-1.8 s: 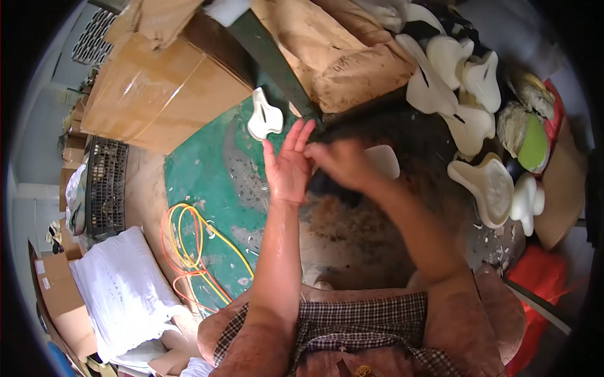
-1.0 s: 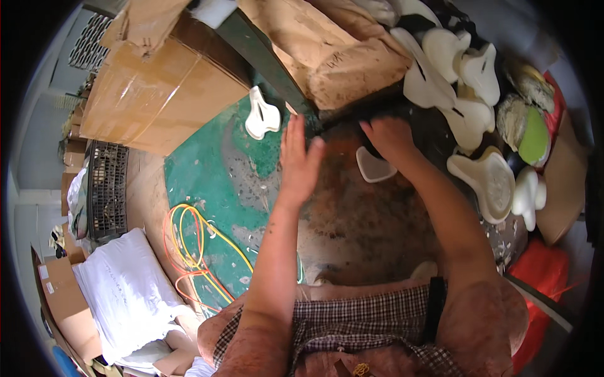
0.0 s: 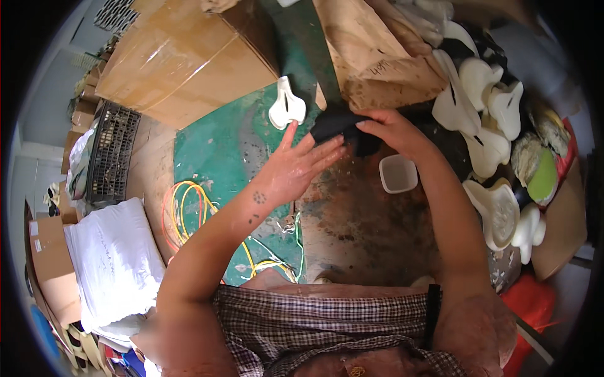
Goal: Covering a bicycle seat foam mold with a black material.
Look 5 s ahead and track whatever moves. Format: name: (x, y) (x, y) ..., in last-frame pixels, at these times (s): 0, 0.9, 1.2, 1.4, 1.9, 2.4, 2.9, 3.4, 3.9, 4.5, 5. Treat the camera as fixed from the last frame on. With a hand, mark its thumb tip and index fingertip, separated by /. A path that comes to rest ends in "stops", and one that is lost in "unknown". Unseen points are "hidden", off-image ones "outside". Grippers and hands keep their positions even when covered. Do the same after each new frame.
black cloth rag: (343, 128) (342, 172) (338, 176) (340, 172) (344, 189) (338, 172) (339, 179) (342, 205) (344, 190) (391, 178) (354, 192)
left hand: (309, 168)/(339, 148) (314, 211)/(332, 184) (316, 196)/(325, 185) (320, 197)/(327, 188) (323, 201)/(331, 190) (314, 198)/(327, 176) (304, 185)/(321, 173) (312, 190)/(330, 182) (314, 183)/(338, 172) (313, 185)/(341, 171) (322, 191)/(331, 181)
right hand: (358, 122)/(351, 121) (347, 176)/(340, 169) (330, 155)/(330, 153) (343, 156)/(338, 156) (331, 167)/(329, 169) (335, 174)/(342, 171) (346, 160)/(340, 165) (333, 163)/(330, 166) (340, 153)/(339, 159) (385, 170)/(389, 169) (335, 160)/(332, 158)

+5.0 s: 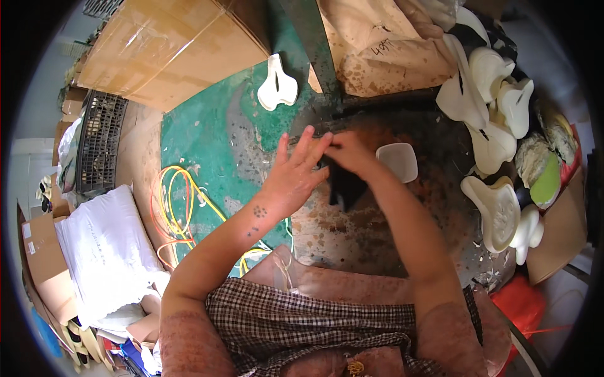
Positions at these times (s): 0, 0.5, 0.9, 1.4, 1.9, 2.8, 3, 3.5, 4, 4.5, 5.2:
black cloth rag: (344, 184) (342, 194) (359, 153) (374, 199) (337, 168) (347, 174) (345, 147) (334, 161) (336, 167) (336, 183) (331, 158)
left hand: (310, 183)/(320, 173) (306, 191)/(314, 185) (309, 196)/(317, 184) (312, 191)/(325, 163) (316, 201)/(336, 176) (312, 192)/(334, 180) (306, 191)/(331, 174) (319, 214)/(341, 184) (330, 209)/(319, 125) (321, 185)/(311, 133) (315, 220)/(326, 182)
right hand: (325, 149)/(322, 147) (304, 166)/(304, 162) (322, 184)/(326, 180) (344, 161)/(350, 155) (349, 179)/(353, 176) (337, 147)/(333, 145) (354, 145)/(349, 133) (340, 173)/(350, 166) (336, 126)/(332, 135) (331, 146)/(336, 151) (321, 135)/(323, 133)

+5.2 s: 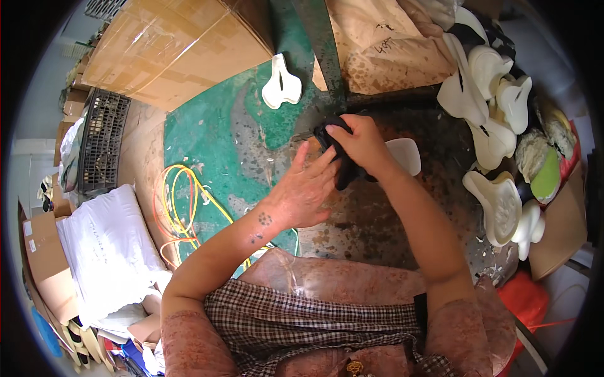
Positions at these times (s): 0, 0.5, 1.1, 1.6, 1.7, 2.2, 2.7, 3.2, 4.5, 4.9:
black cloth rag: (340, 153) (330, 147) (349, 160) (343, 165) (336, 170) (363, 172) (354, 133) (337, 117) (348, 123) (330, 150)
left hand: (323, 214)/(334, 176) (326, 213)/(335, 178) (321, 190)/(346, 175) (316, 201)/(337, 185) (321, 205)/(341, 185) (333, 216)/(359, 182) (318, 109)/(352, 96) (299, 99)/(329, 93) (350, 117)/(346, 108) (333, 124)/(325, 124)
right hand: (331, 129)/(333, 128) (328, 145)/(327, 139) (348, 168)/(343, 161) (350, 169)/(336, 148) (346, 180)/(338, 164) (351, 174)/(357, 164) (358, 88)/(349, 106) (316, 100)/(336, 122) (344, 82)/(353, 81) (332, 129)/(331, 123)

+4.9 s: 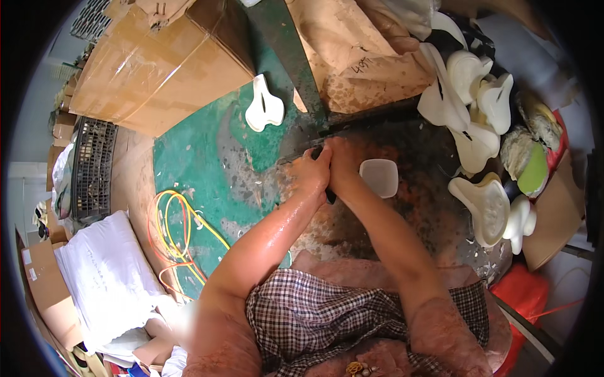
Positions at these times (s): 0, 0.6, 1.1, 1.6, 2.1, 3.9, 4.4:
black cloth rag: (324, 170) (330, 134) (348, 133) (289, 157) (351, 145) (339, 154) (356, 145)
left hand: (326, 144)/(318, 143) (311, 141)/(326, 134) (343, 163)/(346, 170) (305, 146)/(327, 136) (271, 124)/(333, 115) (336, 159)/(333, 125) (328, 171)/(317, 131)
right hand: (325, 150)/(323, 143) (331, 103)/(326, 122) (339, 112)/(341, 121) (292, 164)/(302, 165) (363, 122)/(359, 131) (345, 167)/(344, 157) (354, 164)/(355, 145)

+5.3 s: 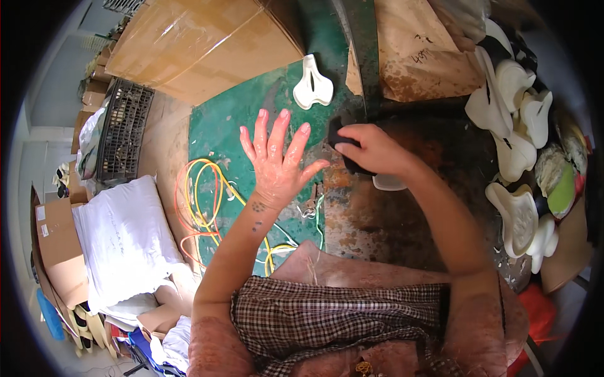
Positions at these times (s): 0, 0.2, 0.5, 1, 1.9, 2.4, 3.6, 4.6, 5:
black cloth rag: (347, 146) (326, 159) hidden hidden (383, 159) (377, 162) (373, 168) hidden hidden
left hand: (324, 160)/(309, 128) (317, 158)/(329, 125) (324, 175)/(332, 158) (328, 176)/(332, 168) (345, 154)/(332, 137) (363, 145)/(362, 128) (329, 129)/(350, 130) (181, 79)/(289, 37) unknown
right hand: (335, 151)/(337, 143) (338, 175)/(334, 168) (347, 183)/(348, 184) (341, 187)/(342, 186) (379, 157)/(382, 153) (355, 136)/(349, 135) (372, 154)/(385, 145) (428, 195)/(435, 180) outside

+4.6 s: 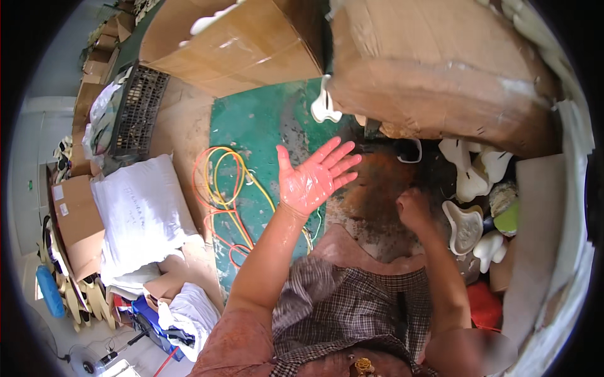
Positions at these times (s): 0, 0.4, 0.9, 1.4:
left hand: (279, 144)/(339, 138) (134, 181)/(183, 143) (73, 185)/(117, 151) (78, 144)/(166, 103)
right hand: (392, 207)/(398, 198) (359, 317)/(365, 307) (364, 311)/(375, 303) (166, 123)/(157, 99)

